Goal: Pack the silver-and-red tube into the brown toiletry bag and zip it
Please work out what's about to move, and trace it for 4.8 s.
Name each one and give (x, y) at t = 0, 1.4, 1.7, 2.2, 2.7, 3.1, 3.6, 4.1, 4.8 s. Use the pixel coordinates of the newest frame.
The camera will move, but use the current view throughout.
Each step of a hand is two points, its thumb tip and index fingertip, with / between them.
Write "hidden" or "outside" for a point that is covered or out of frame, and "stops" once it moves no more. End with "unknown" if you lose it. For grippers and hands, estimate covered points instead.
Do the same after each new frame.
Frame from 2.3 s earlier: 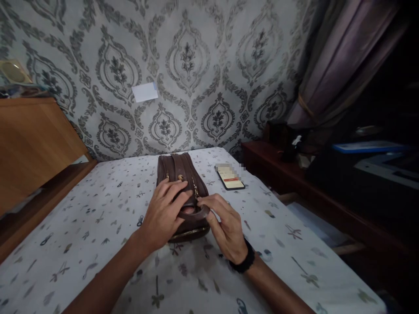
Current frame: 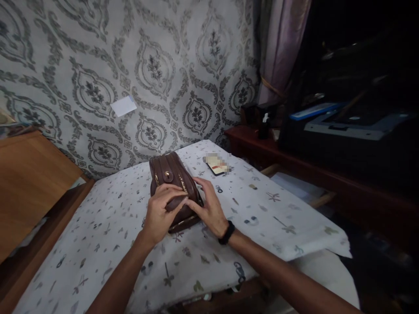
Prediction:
left hand: (185, 196)/(188, 194) (163, 209)/(169, 209) (163, 209)/(169, 208) (164, 215)/(170, 213) (166, 214)/(175, 206) (169, 214)/(179, 205) (167, 214)/(179, 202) (169, 217)/(174, 210) (170, 220)/(177, 207)
right hand: (186, 197)/(190, 177) (192, 210)/(179, 209) (192, 211)/(181, 212) (190, 210)/(183, 215) (190, 209)/(187, 215) (189, 209)/(186, 214) (189, 210)/(185, 213) (187, 212)/(184, 217) (190, 212)/(186, 217)

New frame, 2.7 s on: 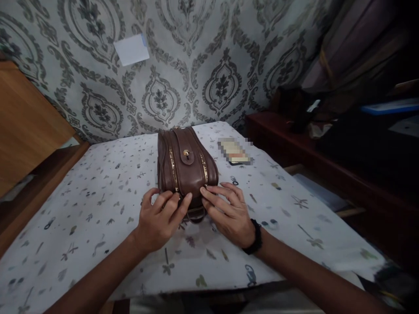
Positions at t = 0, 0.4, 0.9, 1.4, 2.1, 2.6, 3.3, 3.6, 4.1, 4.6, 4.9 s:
left hand: (178, 204)/(189, 196) (182, 205)/(195, 196) (179, 204)/(195, 192) (180, 208)/(188, 201) (182, 212)/(193, 198) (175, 213)/(193, 199) (170, 209)/(189, 198) (173, 200)/(184, 195) (174, 177)/(180, 173) (174, 166)/(176, 166) (182, 168)/(181, 166)
right hand: (208, 204)/(202, 208) (209, 204)/(201, 207) (208, 205)/(200, 206) (204, 206)/(197, 209) (209, 207)/(201, 210) (213, 212)/(203, 214) (212, 201)/(201, 200) (215, 193)/(202, 189) (203, 171)/(200, 172) (202, 167)/(199, 170) (205, 164)/(202, 170)

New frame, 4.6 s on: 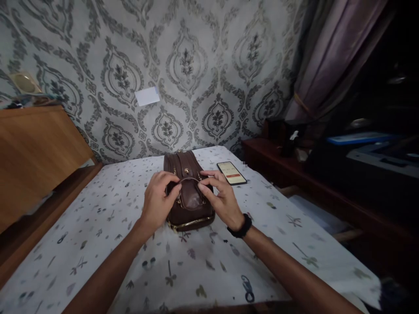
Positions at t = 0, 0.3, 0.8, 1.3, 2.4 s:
left hand: (178, 183)/(180, 183) (184, 185)/(183, 183) (202, 186)/(200, 186) (203, 180)/(202, 183) (187, 181)/(188, 187)
right hand: (200, 184)/(198, 187) (202, 182)/(200, 187) (198, 199)/(209, 175) (193, 204)/(209, 177) (201, 177)/(196, 184)

